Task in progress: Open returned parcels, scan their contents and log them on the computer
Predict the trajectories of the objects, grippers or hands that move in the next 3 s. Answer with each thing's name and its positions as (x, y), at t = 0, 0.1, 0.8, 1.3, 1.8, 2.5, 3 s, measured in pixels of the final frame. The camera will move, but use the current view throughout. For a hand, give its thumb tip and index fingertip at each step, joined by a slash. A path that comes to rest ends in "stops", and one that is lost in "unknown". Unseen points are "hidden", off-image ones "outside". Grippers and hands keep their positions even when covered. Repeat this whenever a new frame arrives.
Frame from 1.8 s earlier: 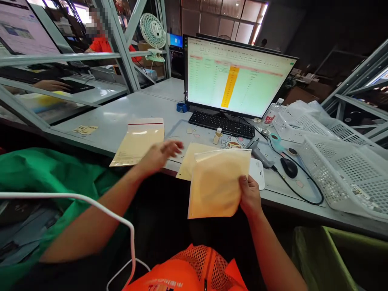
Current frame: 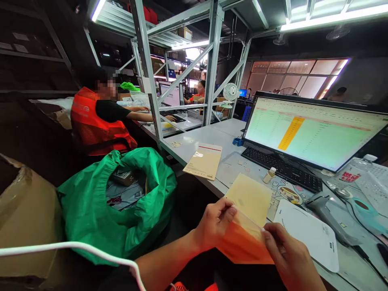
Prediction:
translucent yellow zip pouch: (244, 240) (247, 239) (257, 233) (257, 238) (231, 257) (236, 250) (238, 254)
white printed rounded sheet: (307, 232) (307, 232) (307, 232) (307, 232) (307, 232) (307, 232) (300, 222)
left hand: (238, 213)/(236, 215) (243, 219)/(240, 219) (256, 227)/(259, 220) (238, 217)/(238, 217) (248, 259)/(230, 250) (239, 234)/(228, 240) (240, 243)/(225, 246)
right hand: (263, 236)/(263, 239) (265, 236)/(263, 237) (268, 233)/(264, 235) (279, 240)/(273, 240) (257, 262)/(249, 253) (250, 277)/(252, 281) (296, 246)/(302, 230)

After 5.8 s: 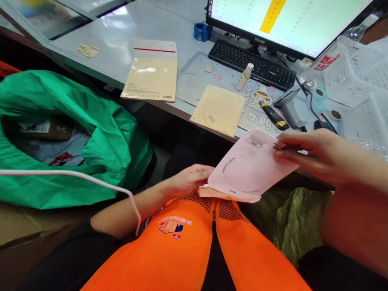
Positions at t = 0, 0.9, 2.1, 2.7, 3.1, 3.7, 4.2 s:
translucent yellow zip pouch: (226, 195) (225, 184) (220, 162) (221, 161) (210, 152) (190, 152) (182, 149)
left hand: (215, 171)/(224, 178) (210, 170)/(208, 167) (204, 145)/(203, 139) (214, 149)/(208, 155) (201, 141)/(200, 145) (184, 138)/(184, 143) (175, 133)/(176, 138)

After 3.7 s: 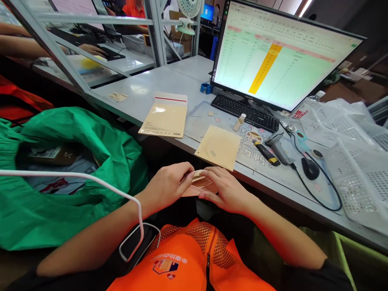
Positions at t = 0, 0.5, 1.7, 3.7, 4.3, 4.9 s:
translucent yellow zip pouch: (198, 185) (188, 182) (176, 156) (199, 191) (203, 195) (199, 213)
frosted translucent plastic sheet: (198, 126) (198, 126) (198, 125) (237, 175) (227, 179) (218, 185)
left hand: (194, 173)/(192, 177) (185, 167)/(184, 171) (170, 148)/(169, 151) (194, 192)/(189, 195) (203, 192)/(206, 184) (196, 207)/(203, 208)
right hand: (197, 200)/(197, 180) (193, 189)/(192, 186) (197, 118)/(201, 103) (245, 188)/(240, 184) (246, 183)/(240, 174) (234, 193)/(231, 190)

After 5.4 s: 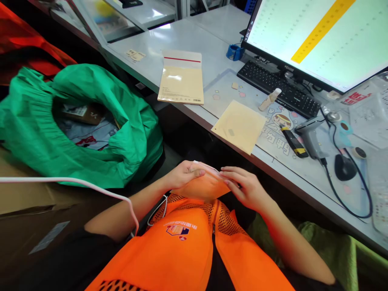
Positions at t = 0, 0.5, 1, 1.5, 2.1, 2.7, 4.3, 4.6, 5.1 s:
translucent yellow zip pouch: (205, 183) (202, 184) (199, 185) (200, 185) (200, 185) (202, 192) (203, 183) (205, 179) (208, 179)
left hand: (207, 172)/(214, 174) (203, 172)/(201, 167) (191, 170)/(188, 169) (191, 169)/(190, 165) (195, 170)/(195, 164) (198, 182)/(193, 186) (193, 183)/(184, 187) (198, 182)/(190, 184) (199, 181)/(199, 179)
right hand: (228, 182)/(219, 174) (219, 185)/(213, 176) (219, 186)/(213, 186) (218, 186)/(212, 186) (220, 185)/(213, 185) (211, 206)/(206, 205) unknown

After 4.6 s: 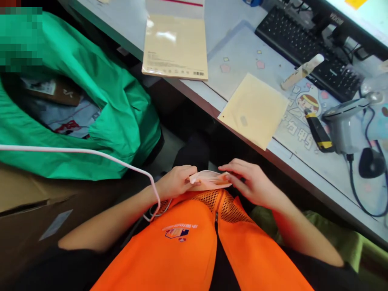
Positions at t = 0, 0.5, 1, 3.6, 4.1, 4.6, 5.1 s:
translucent yellow zip pouch: (209, 180) (211, 178) (211, 171) (247, 96) stops
small white-capped bottle: (302, 72) (302, 72) (302, 72) (302, 72) (302, 72) (294, 75) (313, 73)
grey barcode scanner: (344, 125) (344, 125) (344, 125) (344, 125) (344, 125) (338, 119) (381, 105)
black computer mouse: (372, 162) (372, 162) (372, 162) (380, 158) outside outside outside
left hand: (201, 181)/(191, 183) (202, 180)/(202, 177) (211, 164)/(213, 163) unknown
right hand: (227, 177)/(218, 176) (227, 183)/(224, 181) (216, 163)/(214, 165) (356, 153)/(362, 147) (365, 152)/(370, 146) (327, 127)/(339, 120) (367, 121)/(360, 128)

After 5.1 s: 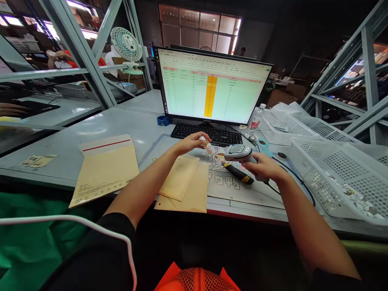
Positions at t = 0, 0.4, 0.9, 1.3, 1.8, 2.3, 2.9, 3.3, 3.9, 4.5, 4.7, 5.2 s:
small white-capped bottle: (209, 148) (207, 149) (201, 147) stops
grey barcode scanner: (241, 154) (238, 154) (240, 160) (247, 163) stops
black computer mouse: (282, 174) (282, 174) (282, 174) (273, 168) (277, 169) (277, 168) (277, 168) (277, 168) (277, 168) (274, 171) stops
left hand: (205, 142)/(208, 140) (205, 145)/(208, 145) (204, 145)/(207, 140) (195, 134)/(195, 135) (183, 133)/(179, 128) (185, 136)/(181, 130) (186, 137)/(181, 130) (186, 137)/(181, 130) (186, 137)/(181, 130) (187, 138)/(182, 131) stops
right hand: (242, 165)/(245, 168) (239, 165)/(238, 165) (242, 165)/(245, 156) (266, 168)/(268, 160) (275, 171)/(275, 164) (275, 172)/(275, 165) (275, 171)/(275, 165) (275, 172)/(275, 165) (275, 171)/(275, 165) (272, 173)/(272, 167) stops

